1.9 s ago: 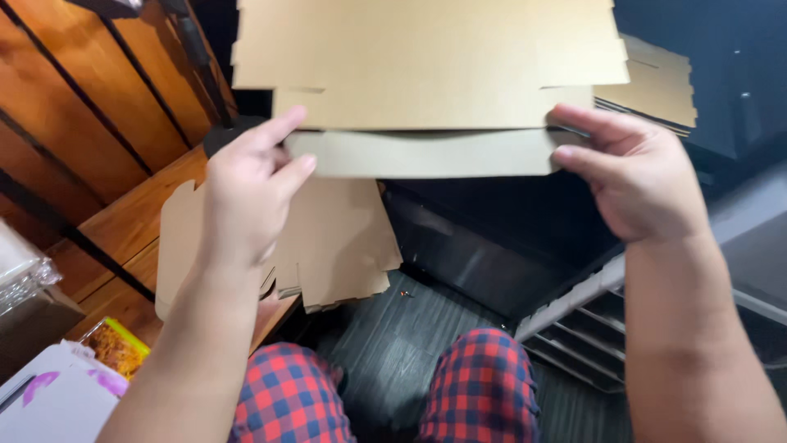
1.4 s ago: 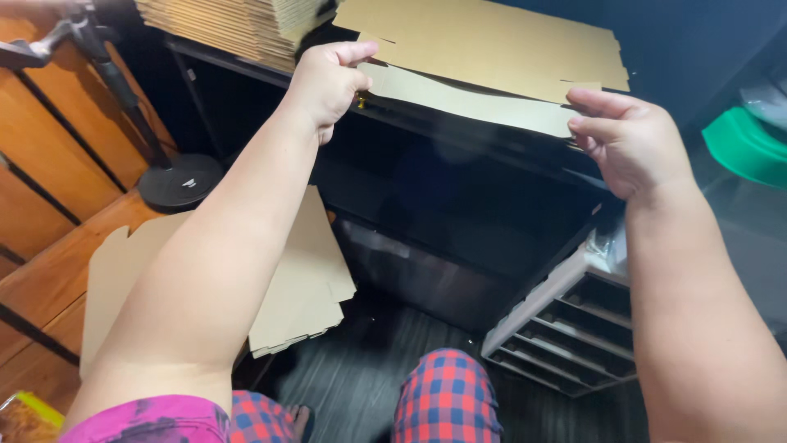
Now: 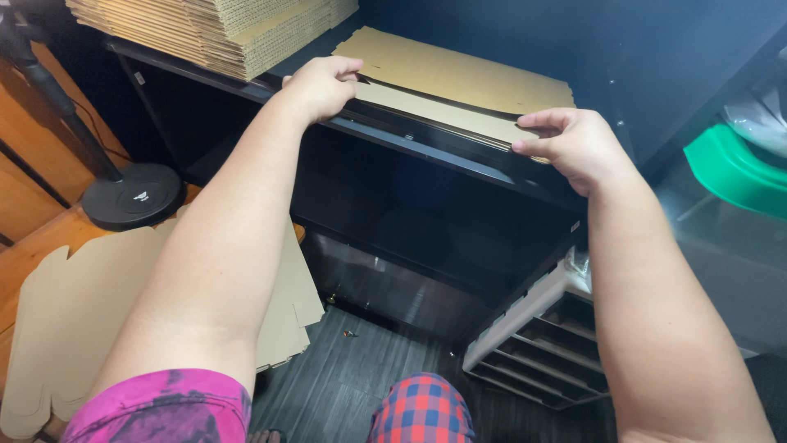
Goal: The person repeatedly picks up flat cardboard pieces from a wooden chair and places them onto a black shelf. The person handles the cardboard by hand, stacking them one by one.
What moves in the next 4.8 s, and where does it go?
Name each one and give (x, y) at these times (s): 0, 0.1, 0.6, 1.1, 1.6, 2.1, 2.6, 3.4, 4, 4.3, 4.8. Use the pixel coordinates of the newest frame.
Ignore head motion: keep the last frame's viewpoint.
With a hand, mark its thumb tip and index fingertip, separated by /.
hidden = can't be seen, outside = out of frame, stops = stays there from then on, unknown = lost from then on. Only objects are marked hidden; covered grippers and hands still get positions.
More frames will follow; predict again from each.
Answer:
flat brown cardboard box blank: (453, 86) (452, 85) (450, 86) (455, 86) (455, 85) (455, 81) (446, 132) stops
left hand: (350, 84)/(362, 63) (353, 91)/(360, 63) (352, 92)/(362, 79) (360, 93)/(365, 83) (360, 95)/(365, 85) (359, 94)/(366, 88) (333, 107)/(330, 96) (270, 332)/(263, 310) (296, 367)/(281, 314) stops
right hand: (513, 150)/(518, 125) (516, 147)/(520, 127) (521, 145)/(520, 131) (522, 146)/(519, 133) (521, 146)/(517, 135) (516, 144)/(519, 142) (560, 116)/(560, 109) (328, 296)/(330, 294) (326, 312)/(326, 300) stops

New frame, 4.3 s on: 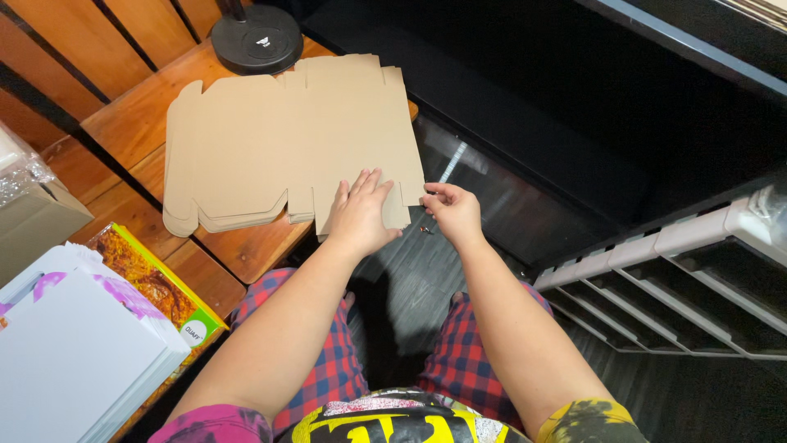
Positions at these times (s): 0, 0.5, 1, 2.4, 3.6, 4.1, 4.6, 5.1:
left hand: (400, 236)/(390, 185) (400, 235)/(389, 187) (398, 235)/(389, 191) (409, 206)/(405, 177) (410, 188)/(419, 167) (377, 175)/(378, 159) (406, 207)/(404, 175) (411, 206)/(402, 167)

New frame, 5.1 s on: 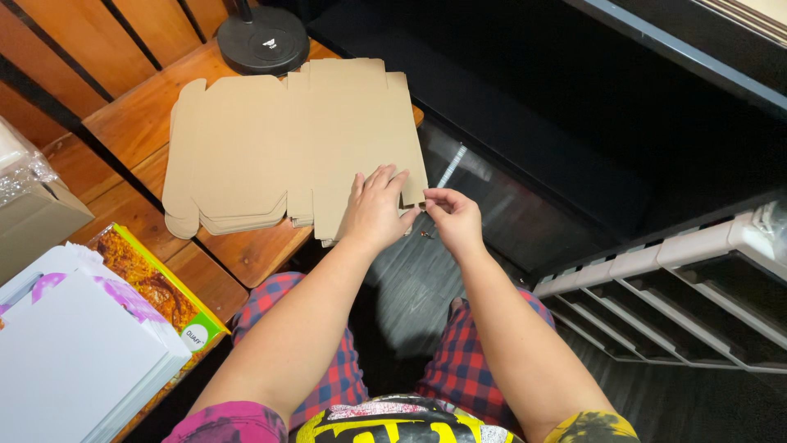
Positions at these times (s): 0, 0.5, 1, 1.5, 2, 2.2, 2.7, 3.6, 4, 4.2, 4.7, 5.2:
flat brown cardboard box blank: (296, 145) (299, 139) (275, 139) (277, 163) (305, 140) (329, 126) (324, 149) (315, 155) (312, 156) (313, 155) (309, 92) outside
left hand: (415, 214)/(406, 175) (377, 149)/(381, 128) (236, 184)/(255, 182) (228, 206)/(243, 208) (187, 205)/(205, 203) (240, 188)/(244, 194) (245, 203)/(230, 195) (232, 207)/(205, 204) (213, 216)/(192, 202) (212, 212)/(188, 198) (194, 202)/(134, 194) (312, 46)/outside
right hand: (427, 205)/(424, 191) (405, 175)/(404, 163) (326, 150)/(334, 147) (309, 151)/(318, 153) (332, 153)/(340, 144) (330, 160)/(339, 149) (376, 156)/(392, 151) (399, 171)/(412, 157) (405, 173)/(408, 163) (404, 171)/(408, 162) (440, 155)/(453, 135) (718, 98)/(766, 82)

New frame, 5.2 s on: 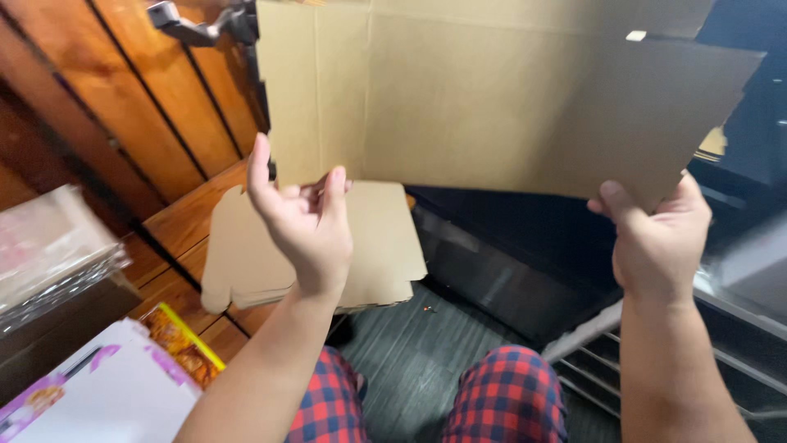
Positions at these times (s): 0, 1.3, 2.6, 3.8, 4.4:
flat brown cardboard box blank: (492, 92) (614, 56) (603, 74) (594, 109) (594, 109)
left hand: (331, 170)/(262, 145) (480, 51)/(489, 40) (481, 68)/(491, 66) (368, 253)/(358, 236) (406, 303)/(397, 267)
right hand: (606, 183)/(631, 172) (695, 112)/(754, 69) (678, 127)/(690, 123) (519, 200)/(521, 198) (423, 279)/(427, 257)

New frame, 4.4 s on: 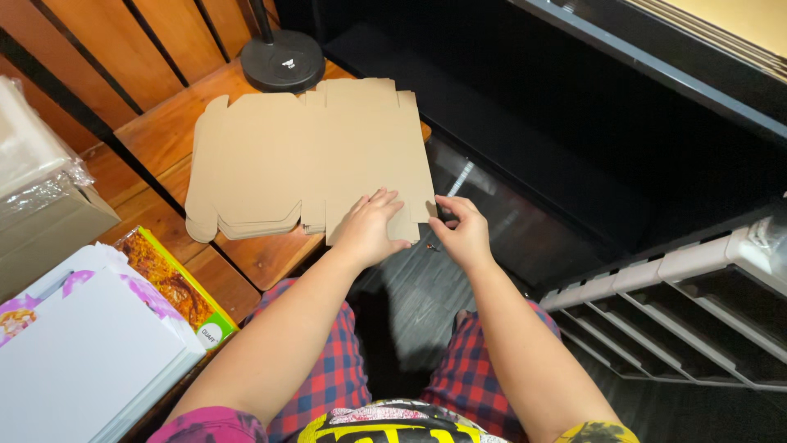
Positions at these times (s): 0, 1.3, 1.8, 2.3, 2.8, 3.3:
flat brown cardboard box blank: (312, 160) (312, 159) (311, 159) (303, 160) (303, 152) (283, 157)
left hand: (408, 246)/(402, 205) (410, 253)/(403, 200) (414, 250)/(406, 199) (404, 212)/(403, 193) (326, 187)/(326, 169) (305, 228)/(297, 216)
right hand: (430, 221)/(436, 196) (424, 219)/(432, 202) (425, 214)/(430, 196) (426, 202)/(427, 183) (394, 192)/(398, 178) (355, 185)/(364, 177)

